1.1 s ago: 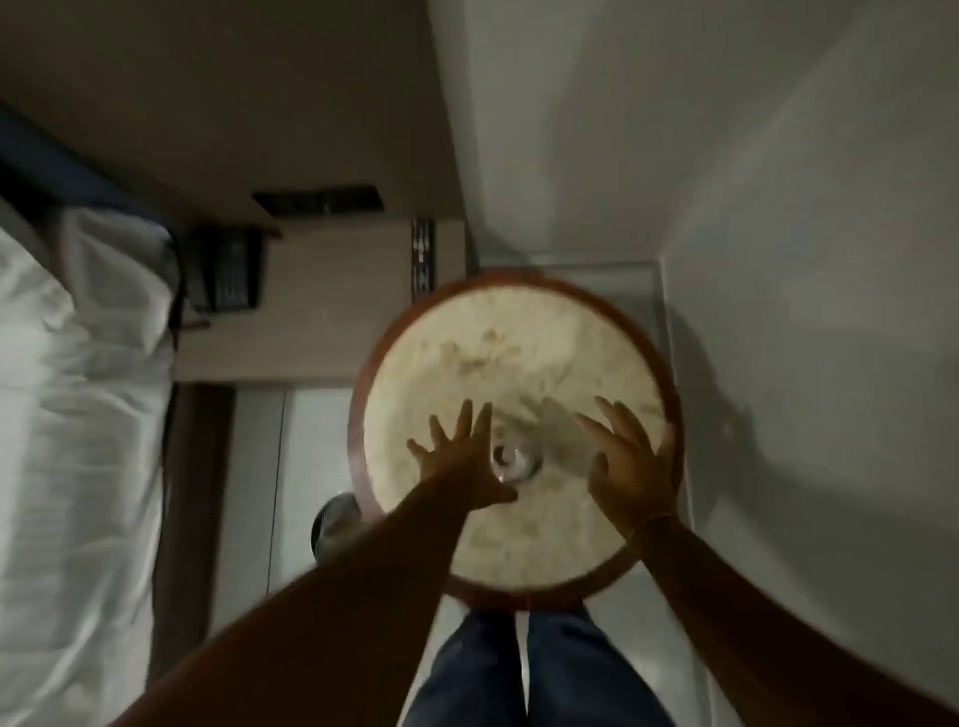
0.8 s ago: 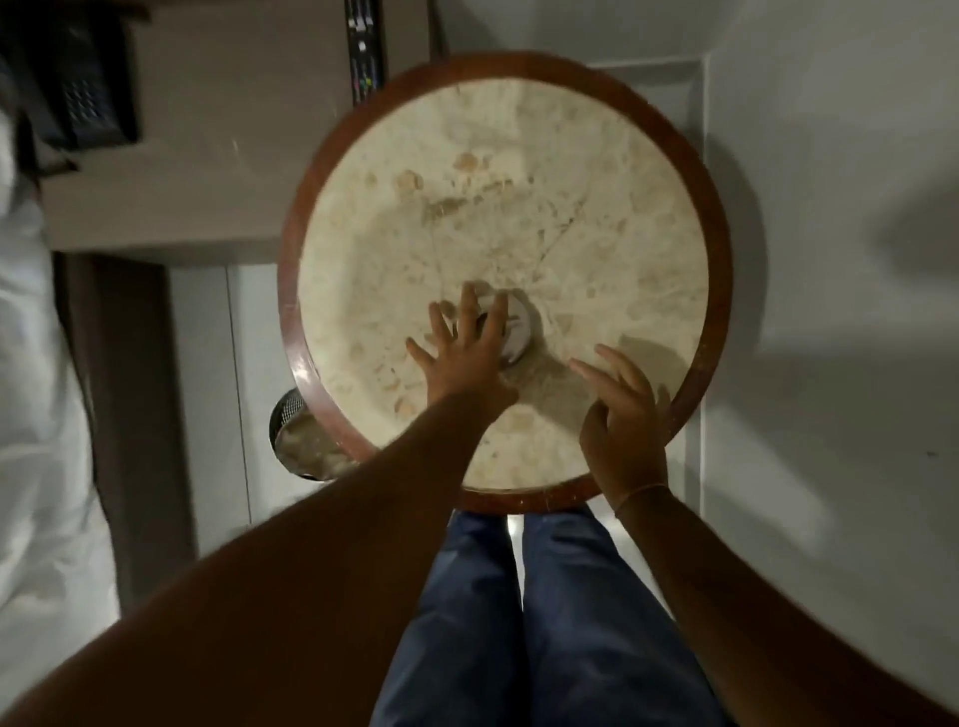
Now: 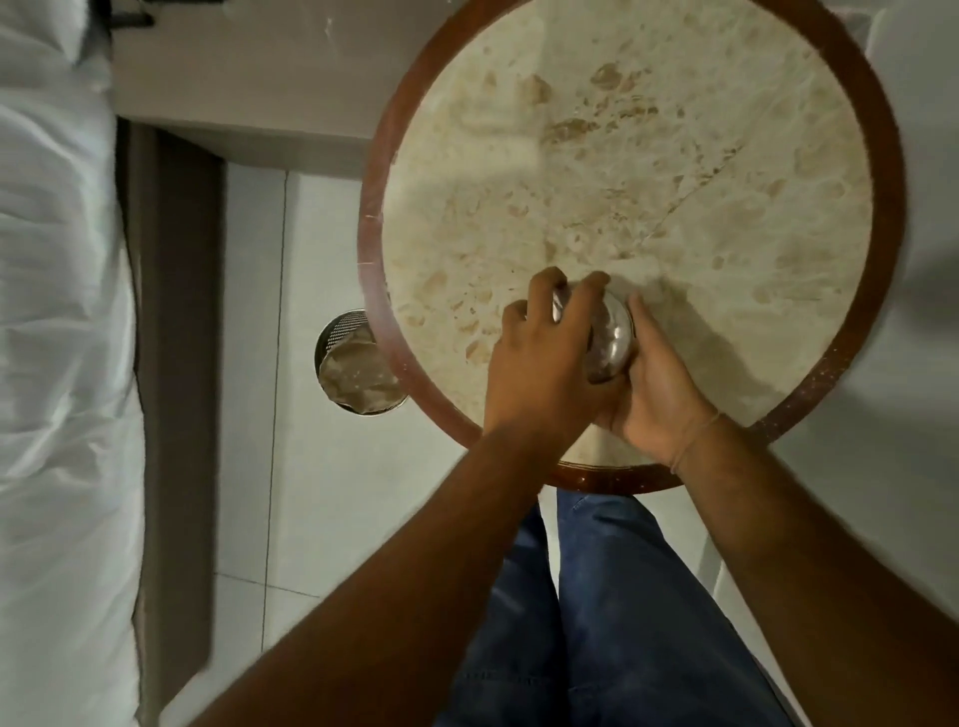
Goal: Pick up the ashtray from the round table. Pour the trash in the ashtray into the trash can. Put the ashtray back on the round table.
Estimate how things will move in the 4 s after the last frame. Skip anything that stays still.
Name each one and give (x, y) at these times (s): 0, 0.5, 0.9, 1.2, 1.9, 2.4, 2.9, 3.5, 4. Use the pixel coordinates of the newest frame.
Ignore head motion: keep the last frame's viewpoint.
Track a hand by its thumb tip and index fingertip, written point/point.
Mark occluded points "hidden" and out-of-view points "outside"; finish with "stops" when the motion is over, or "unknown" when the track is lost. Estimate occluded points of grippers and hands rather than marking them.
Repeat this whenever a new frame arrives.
round steel ashtray lid with center hole: (593, 330) (338, 455) (278, 562) (296, 563) (270, 577) (255, 550) (345, 445) (588, 299) (627, 274)
round steel ashtray bowl: (613, 336) (407, 373) (258, 387) (275, 382) (289, 408) (292, 400) (390, 416) (623, 300) (636, 283)
left hand: (614, 377)/(592, 276) (416, 453)/(323, 390) (337, 539)/(265, 517) (340, 540)/(276, 524) (311, 545)/(251, 544) (301, 521)/(238, 517) (402, 453)/(337, 385) (626, 340)/(595, 238) (644, 321)/(647, 217)
right hand: (632, 292)/(560, 313) (423, 311)/(387, 357) (249, 403)/(265, 341) (264, 398)/(278, 344) (292, 438)/(302, 372) (254, 397)/(291, 360) (381, 382)/(369, 397) (655, 283)/(620, 305) (748, 315)/(716, 322)

